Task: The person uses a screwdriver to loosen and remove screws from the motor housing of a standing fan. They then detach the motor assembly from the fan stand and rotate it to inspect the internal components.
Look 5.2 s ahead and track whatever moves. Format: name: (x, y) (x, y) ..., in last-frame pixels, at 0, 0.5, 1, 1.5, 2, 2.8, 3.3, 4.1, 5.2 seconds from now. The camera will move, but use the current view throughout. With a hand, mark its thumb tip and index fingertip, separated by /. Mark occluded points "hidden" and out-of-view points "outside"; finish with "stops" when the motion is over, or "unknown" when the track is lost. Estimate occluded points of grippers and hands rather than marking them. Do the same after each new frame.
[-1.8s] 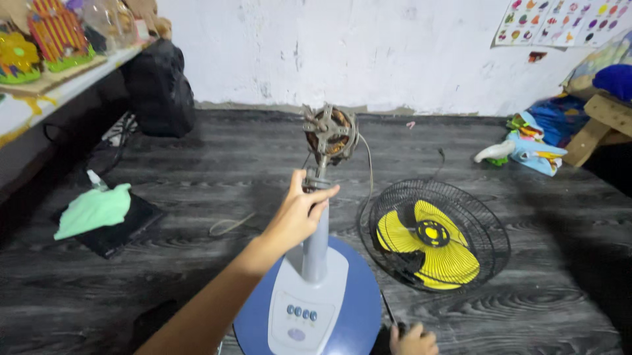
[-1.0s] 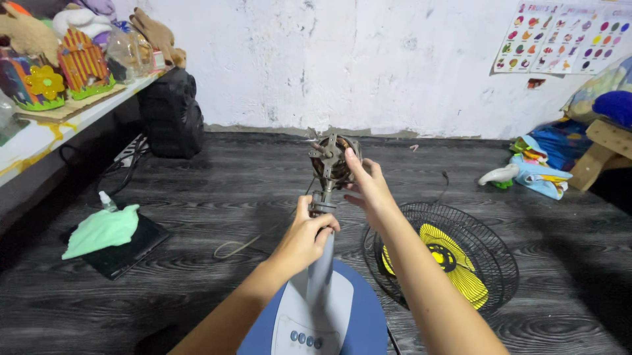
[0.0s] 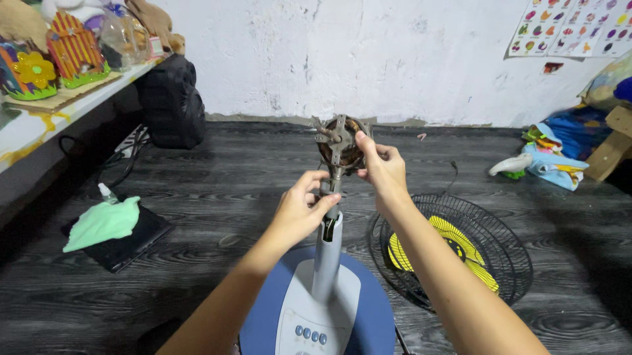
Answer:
left hand: (337, 197)/(329, 175) (332, 201)/(316, 163) (320, 193)/(306, 174) (320, 233)/(321, 219) (316, 239)/(312, 230) (327, 242)/(317, 209) (333, 234)/(328, 218) (331, 212)/(331, 215) (336, 220)/(328, 218)
right hand: (361, 135)/(369, 149) (355, 135)/(370, 141) (365, 132)/(370, 147) (360, 133)/(370, 147) (370, 130)/(371, 150) (360, 136)/(369, 146) (359, 142)/(370, 143) (354, 147)/(369, 152) (357, 137)/(370, 147)

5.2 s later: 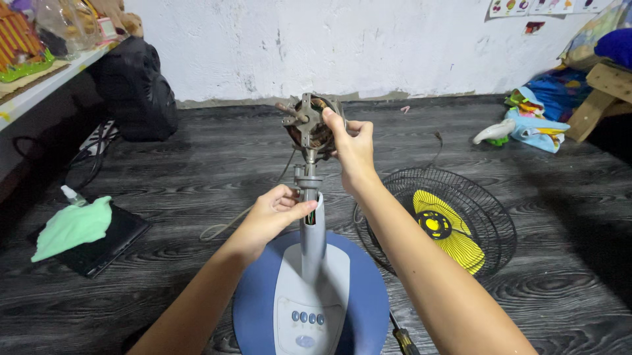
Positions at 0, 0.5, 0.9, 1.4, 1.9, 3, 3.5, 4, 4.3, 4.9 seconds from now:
metal fan motor assembly: (314, 123) (307, 126) (315, 124) (317, 126) (317, 123) (340, 117) (326, 113) (329, 114) (326, 118) (314, 126)
left hand: (313, 205)/(305, 202) (309, 215)/(309, 201) (306, 219)/(304, 200) (305, 221)/(308, 199) (321, 242)/(310, 202) (325, 248)/(320, 212) (324, 248)/(318, 208) (315, 223)/(317, 191) (298, 174)/(308, 166) (321, 182)/(323, 175)
right hand: (328, 114)/(344, 124) (324, 125)/(339, 121) (333, 118)/(345, 123) (337, 114)/(345, 129) (336, 110)/(346, 121) (364, 99)/(351, 108) (352, 97)/(341, 106) (355, 98)/(341, 105) (354, 107)/(348, 109) (340, 115)/(346, 119)

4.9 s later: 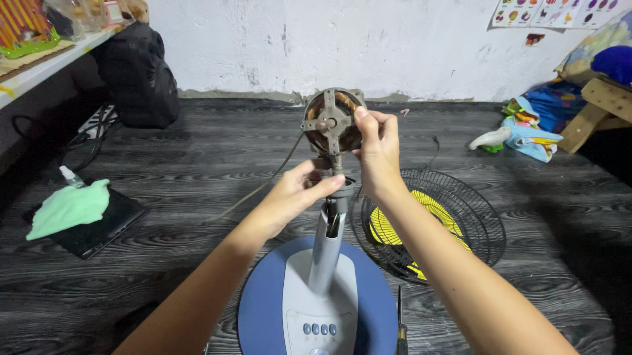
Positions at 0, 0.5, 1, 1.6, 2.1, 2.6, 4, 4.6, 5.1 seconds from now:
metal fan motor assembly: (334, 121) (343, 121) (343, 115) (357, 123) (356, 117) (343, 121) (339, 128) (339, 139) (337, 134)
left hand: (339, 180)/(339, 173) (346, 178)/(340, 182) (348, 203)/(341, 175) (354, 206)/(337, 159) (346, 205)/(341, 171) (355, 205)/(346, 180) (341, 214)/(331, 169) (340, 246)/(328, 188) (337, 235)/(332, 194)
right hand: (364, 111)/(366, 116) (377, 109)/(358, 111) (380, 101)/(361, 106) (408, 110)/(367, 106) (402, 107)/(369, 109) (375, 111)/(372, 109) (372, 118)/(367, 114) (367, 131)/(369, 131) (367, 125)/(365, 126)

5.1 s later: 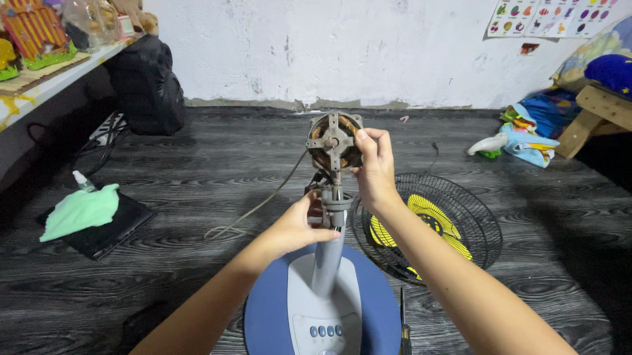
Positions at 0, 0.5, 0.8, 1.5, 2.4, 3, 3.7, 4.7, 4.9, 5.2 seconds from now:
metal fan motor assembly: (336, 142) (336, 144) (337, 143) (337, 140) (336, 139) (345, 128) (350, 120) (352, 128) (351, 126) (345, 136)
left hand: (336, 237)/(331, 198) (343, 238)/(332, 194) (340, 216)/(334, 199) (336, 213)/(336, 193) (330, 232)/(325, 194) (336, 230)/(327, 202) (334, 228)/(329, 206) (341, 212)/(333, 199) (344, 211)/(339, 187) (338, 199)/(337, 188)
right hand: (363, 134)/(361, 135) (363, 136)/(361, 136) (363, 135)/(361, 140) (364, 133)/(363, 133) (361, 124)/(359, 135) (375, 116)/(367, 120) (382, 109)/(374, 116) (381, 113)/(373, 117) (382, 118)/(376, 120) (372, 126)/(370, 126)

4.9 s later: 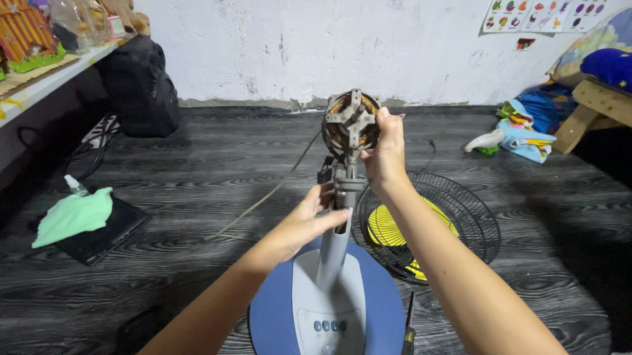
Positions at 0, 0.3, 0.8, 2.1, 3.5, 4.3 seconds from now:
metal fan motor assembly: (352, 121) (346, 132) (348, 137) (353, 138) (356, 136) (361, 146)
left hand: (346, 210)/(340, 185) (340, 197)/(338, 186) (344, 225)/(334, 188) (350, 220)/(337, 190) (350, 230)/(337, 186) (360, 240)/(340, 185)
right hand: (384, 112)/(377, 115) (373, 121)/(371, 120) (378, 137)/(377, 121) (384, 129)/(377, 127) (388, 134)/(383, 123) (394, 157)/(390, 129)

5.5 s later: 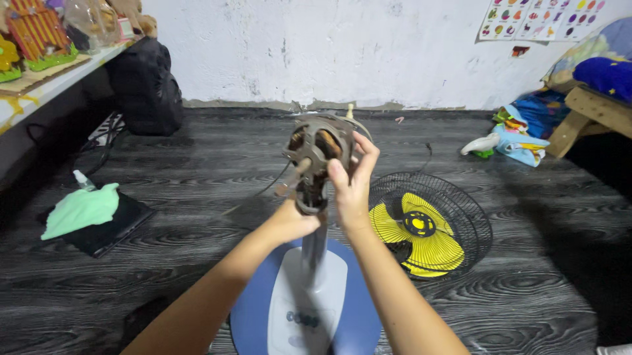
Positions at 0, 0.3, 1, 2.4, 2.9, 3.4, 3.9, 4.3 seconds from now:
left hand: (327, 213)/(323, 190) (321, 216)/(321, 209) (322, 217)/(319, 216) (333, 210)/(324, 207) (335, 208)/(321, 211) (335, 208)/(321, 213) (334, 215)/(322, 218) (327, 220)/(328, 206)
right hand: (332, 163)/(356, 135) (318, 173)/(343, 136) (352, 183)/(344, 175) (347, 124)/(334, 125) (350, 122)/(334, 125) (349, 120)/(340, 125) (347, 133)/(342, 129) (352, 131)/(342, 131)

